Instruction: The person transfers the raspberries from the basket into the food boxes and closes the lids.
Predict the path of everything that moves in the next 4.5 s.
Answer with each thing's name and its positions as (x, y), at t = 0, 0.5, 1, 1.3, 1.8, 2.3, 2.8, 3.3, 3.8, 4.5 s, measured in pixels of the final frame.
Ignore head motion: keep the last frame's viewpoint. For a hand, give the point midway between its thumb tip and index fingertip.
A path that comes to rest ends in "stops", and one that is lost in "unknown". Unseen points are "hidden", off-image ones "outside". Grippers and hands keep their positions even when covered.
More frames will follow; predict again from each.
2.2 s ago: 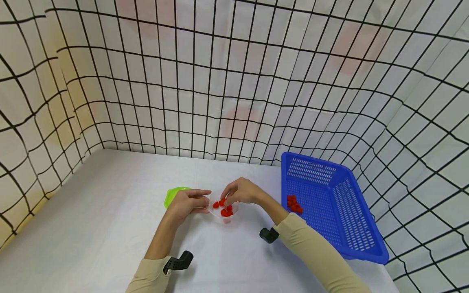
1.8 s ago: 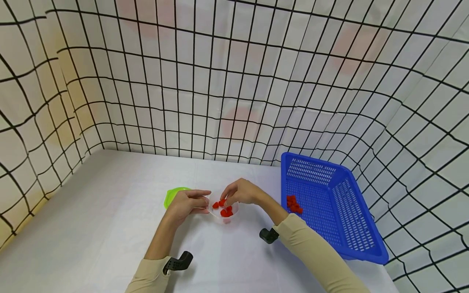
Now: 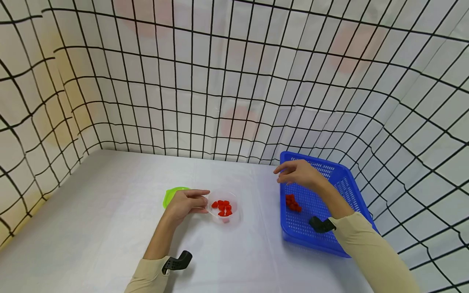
red raspberry: (298, 209) (298, 209) (298, 209) (298, 209) (299, 210) (299, 210) (299, 208) (296, 193) (276, 178) (237, 188)
right hand: (278, 177) (297, 189) (302, 198) (303, 204) (302, 208) (303, 209) (303, 207) (299, 191) (280, 177) (239, 186)

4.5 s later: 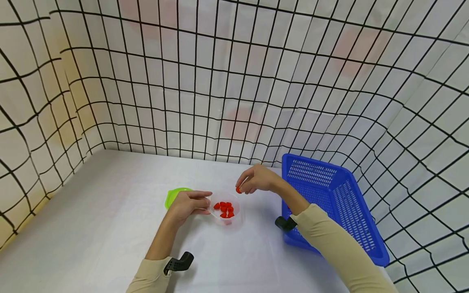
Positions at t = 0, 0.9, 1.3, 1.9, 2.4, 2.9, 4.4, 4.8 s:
red raspberry: (239, 190) (221, 201) (219, 204) stops
right hand: (241, 188) (225, 199) (225, 201) (224, 201) (225, 201) (230, 191) (296, 191) (304, 197)

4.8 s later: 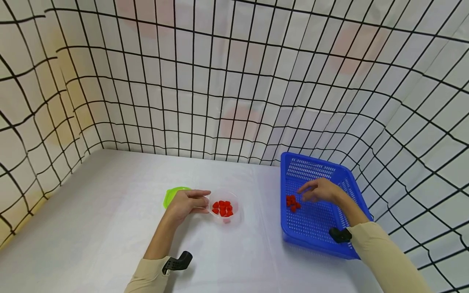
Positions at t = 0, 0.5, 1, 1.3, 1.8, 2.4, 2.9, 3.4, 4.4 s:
red raspberry: (298, 206) (298, 206) (298, 206) (298, 204) (298, 203) (299, 191) (282, 179) (255, 179) (222, 202)
right hand: (303, 196) (304, 201) (301, 203) (300, 204) (301, 203) (300, 190) (284, 179) (257, 180) (227, 201)

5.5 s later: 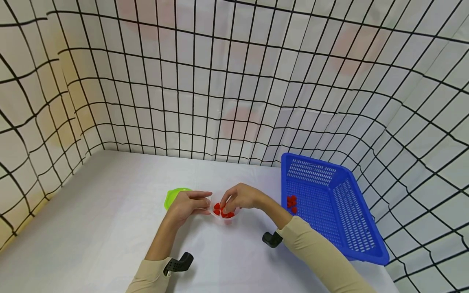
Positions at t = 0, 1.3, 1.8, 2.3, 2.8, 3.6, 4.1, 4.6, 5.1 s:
right hand: (226, 209) (238, 189) (264, 179) (290, 177) (297, 184) (297, 195) stops

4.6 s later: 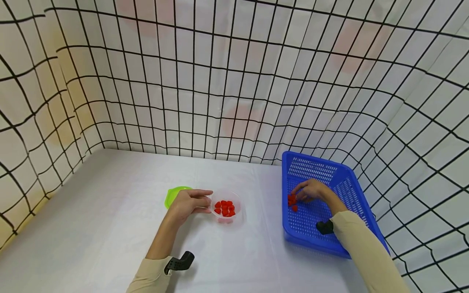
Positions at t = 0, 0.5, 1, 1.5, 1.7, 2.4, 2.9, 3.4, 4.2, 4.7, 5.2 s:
red raspberry: (293, 197) (294, 196) (298, 186) (296, 175) (291, 171) (252, 177) (233, 189) (222, 200) (220, 205) (220, 205) hidden
right hand: (298, 196) (301, 195) (302, 187) (300, 175) (294, 172) (255, 176) (236, 188) (227, 198) (226, 202) (226, 202) (227, 198)

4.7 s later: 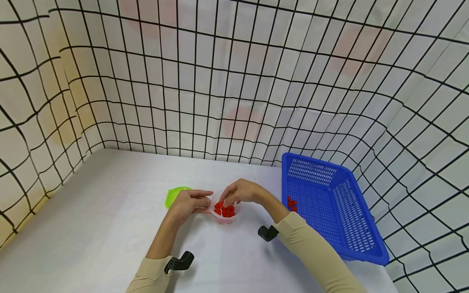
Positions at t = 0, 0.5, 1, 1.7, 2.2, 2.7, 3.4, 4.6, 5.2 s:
red raspberry: (295, 209) (295, 209) (295, 209) (295, 209) (295, 209) (295, 209) (294, 209) (296, 208) (297, 195)
right hand: (226, 203) (227, 198) (241, 184) (273, 177) (292, 186) (298, 197) (298, 207) (299, 206) (301, 194)

